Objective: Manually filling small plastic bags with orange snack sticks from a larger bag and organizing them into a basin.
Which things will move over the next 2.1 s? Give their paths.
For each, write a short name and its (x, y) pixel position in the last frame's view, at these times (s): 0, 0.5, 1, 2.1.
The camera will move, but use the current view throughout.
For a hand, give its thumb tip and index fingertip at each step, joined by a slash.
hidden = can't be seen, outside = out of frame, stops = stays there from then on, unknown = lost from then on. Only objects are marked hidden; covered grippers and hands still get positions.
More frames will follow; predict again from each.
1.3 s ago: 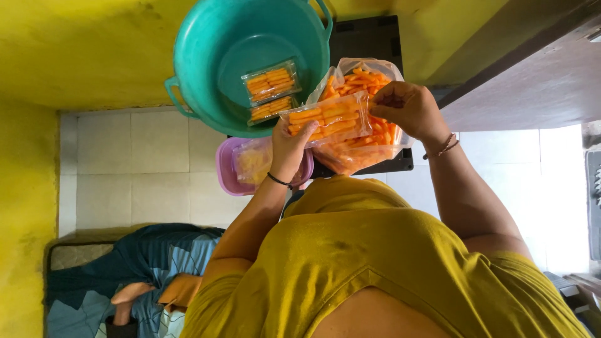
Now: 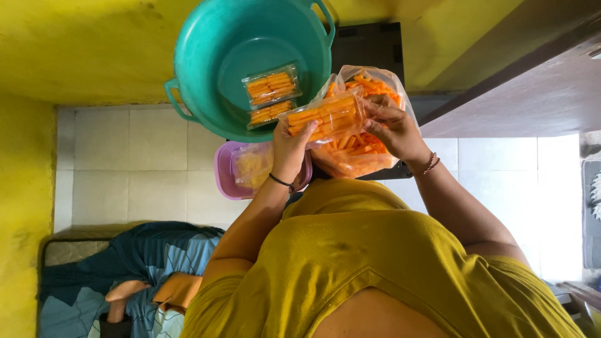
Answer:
small clear bag of orange snack sticks: (323, 117) (322, 115) (318, 118) (313, 110)
left hand: (319, 118)/(307, 112) (315, 116)/(304, 111) (310, 117)/(297, 112) (306, 111)/(295, 108)
right hand: (363, 123)/(361, 101) (358, 131)/(354, 102) (350, 131)/(345, 106) (358, 115)/(359, 99)

